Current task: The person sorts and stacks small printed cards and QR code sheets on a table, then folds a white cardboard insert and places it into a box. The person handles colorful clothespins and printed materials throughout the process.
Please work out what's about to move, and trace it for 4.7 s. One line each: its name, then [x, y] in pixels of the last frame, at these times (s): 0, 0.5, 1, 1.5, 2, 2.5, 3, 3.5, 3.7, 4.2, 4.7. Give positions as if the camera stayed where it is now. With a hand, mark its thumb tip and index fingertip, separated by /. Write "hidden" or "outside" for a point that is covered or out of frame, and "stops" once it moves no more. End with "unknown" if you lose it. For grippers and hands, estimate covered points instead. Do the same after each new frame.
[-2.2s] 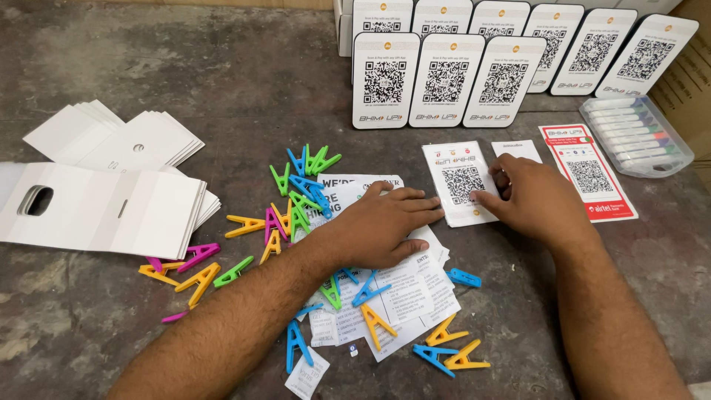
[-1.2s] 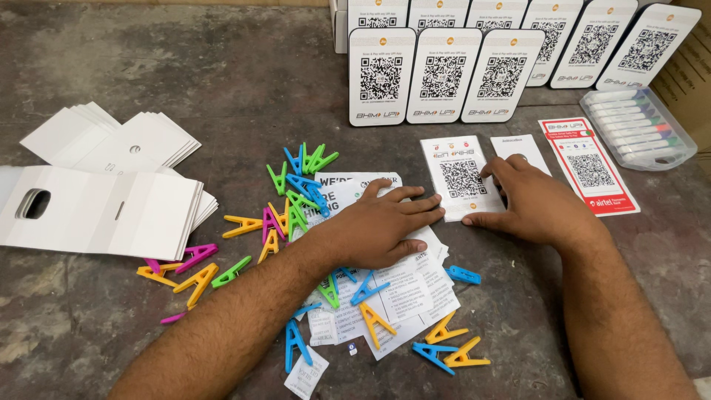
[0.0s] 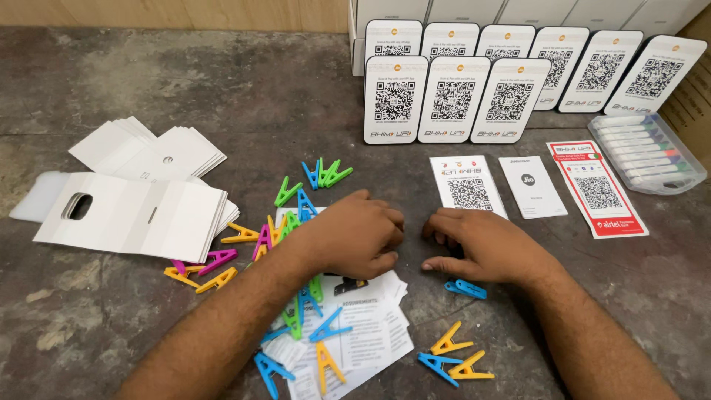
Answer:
We're Hiring flyer: [347, 300] [347, 300] [347, 300] [347, 300] [328, 286] [387, 212] [395, 186] [397, 195] [404, 190] [386, 203] [382, 206]
blue clothespin: [467, 289] [454, 289] [445, 311] stops
left hand: [392, 261]/[384, 254] [346, 201]/[352, 188] [334, 188]/[336, 172] [350, 237]/[348, 197] [361, 218]/[352, 206] [341, 201]/[296, 138] [346, 200]/[336, 148] [348, 233]/[350, 196] [343, 241]/[333, 229] [354, 246]/[348, 230] [358, 244]/[356, 219]
right hand: [423, 269]/[434, 242] [460, 314]/[450, 278] [436, 299]/[436, 267] [424, 251]/[434, 237] [374, 240]/[388, 224] [448, 197]/[450, 194] [438, 184]/[476, 149] [435, 190]/[437, 183] [444, 182]/[447, 177] [417, 203]/[426, 188] [415, 220]/[424, 201]

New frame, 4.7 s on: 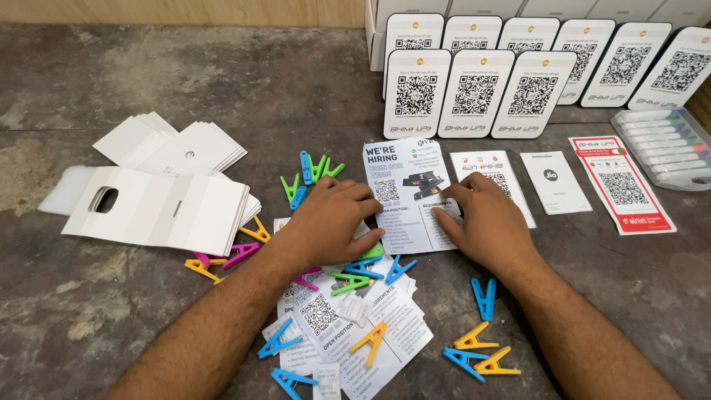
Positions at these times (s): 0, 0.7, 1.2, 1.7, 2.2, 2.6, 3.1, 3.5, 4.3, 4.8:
We're Hiring flyer: [411, 197] [418, 211] [416, 211] [417, 211] [412, 201] [411, 199] [411, 193] stops
folded white QR leaflet: hidden hidden hidden hidden hidden [376, 257] [405, 222] [436, 204] [403, 229] [397, 211]
left hand: [379, 236]/[377, 212] [357, 264]/[366, 255] [356, 268]/[360, 258] [355, 265]/[366, 259] [355, 267]/[359, 259] [368, 253]/[369, 247] [375, 230]/[379, 192] [376, 215]/[369, 199] [370, 259]/[402, 200] [371, 218]/[375, 202]
right hand: [437, 213]/[446, 194] [431, 298]/[439, 286] [411, 277]/[402, 261] [422, 284]/[398, 249] [407, 266]/[399, 243] [399, 272]/[393, 244] [422, 228]/[424, 227] [476, 191]/[475, 198] [419, 223]/[421, 213] [424, 211]/[438, 178]

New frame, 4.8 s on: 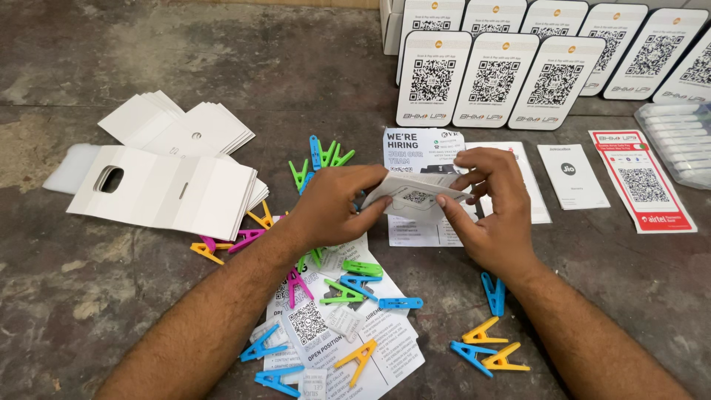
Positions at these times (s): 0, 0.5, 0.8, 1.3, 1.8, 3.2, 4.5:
folded white QR leaflet: [414, 197] [420, 191] [438, 192] [433, 196] [431, 200] [527, 133] [579, 174]
left hand: [387, 203]/[392, 186] [389, 197]/[394, 165] [391, 203]/[393, 191] [399, 203]/[400, 190] [396, 209]/[393, 201] [393, 192]/[407, 174] [394, 196]/[396, 193]
right hand: [443, 198]/[459, 164] [442, 211]/[449, 170] [464, 187]/[487, 150] [447, 202]/[467, 154] [442, 210]/[451, 161] [523, 162]/[546, 147] [585, 169]/[607, 176]

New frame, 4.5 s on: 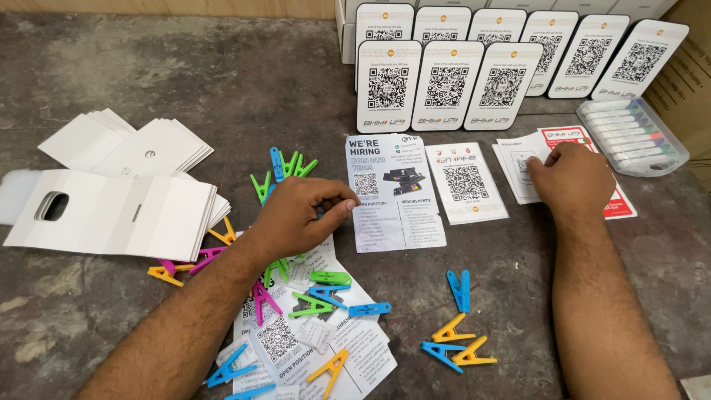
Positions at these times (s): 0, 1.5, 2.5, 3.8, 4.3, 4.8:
folded white QR leaflet: [527, 170] [500, 179] stops
We're Hiring flyer: [318, 337] [310, 347] [315, 343] [320, 355] [433, 262] [412, 219]
left hand: [351, 206]/[354, 203] [337, 259]/[346, 242] [347, 262]/[349, 243] [349, 262]/[346, 244] [356, 251]/[344, 242] [332, 201]/[346, 213]
right hand: [531, 165]/[552, 170] [377, 397]/[359, 359] [371, 375]/[361, 359] [372, 344]/[364, 329] [471, 245]/[479, 227] [429, 225]/[453, 224]

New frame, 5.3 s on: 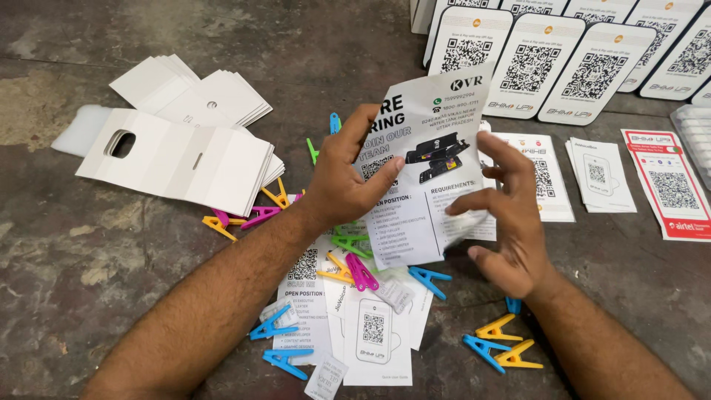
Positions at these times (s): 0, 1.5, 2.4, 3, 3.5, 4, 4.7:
We're Hiring flyer: [428, 167] [460, 153] [461, 171] [461, 174] [457, 177] [454, 178] [451, 176]
left hand: [399, 162]/[398, 117] [403, 176]/[412, 101] [407, 229]/[423, 210] [395, 200]/[398, 178] [397, 206]/[413, 174] [398, 206]/[408, 179] [399, 201]/[410, 157]
right hand: [465, 246]/[457, 214] [492, 181]/[486, 164] [482, 196]/[481, 175] [500, 190]/[487, 172] [486, 193]/[488, 175] [473, 198]/[486, 173] [468, 199]/[486, 165]

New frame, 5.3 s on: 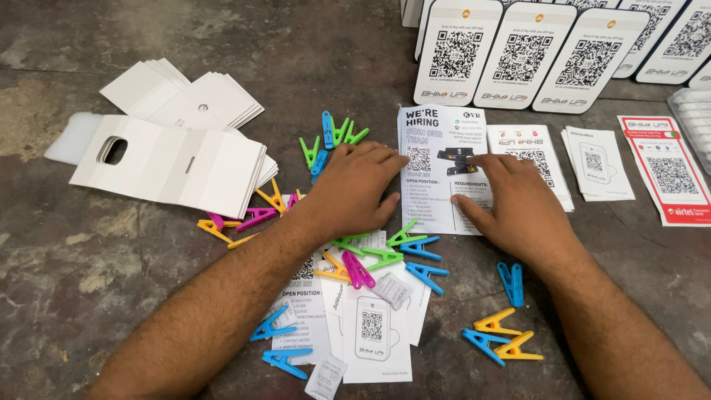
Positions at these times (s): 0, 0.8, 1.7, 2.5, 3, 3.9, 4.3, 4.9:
We're Hiring flyer: [311, 282] [311, 282] [311, 282] [311, 282] [389, 201] [394, 208] [390, 190] [375, 146]
left hand: [392, 200]/[403, 160] [404, 218]/[404, 170] [388, 165]/[395, 139] [383, 149]/[389, 135] [382, 136]/[379, 138] [372, 154]/[384, 105] [355, 139]/[358, 92] [325, 102]/[297, 67]
right hand: [457, 202]/[475, 162] [435, 220]/[441, 182] [392, 284]/[384, 214] [392, 294]/[374, 222] [443, 214]/[435, 174] [448, 193]/[441, 177] [430, 220]/[433, 205] [415, 280]/[398, 246]

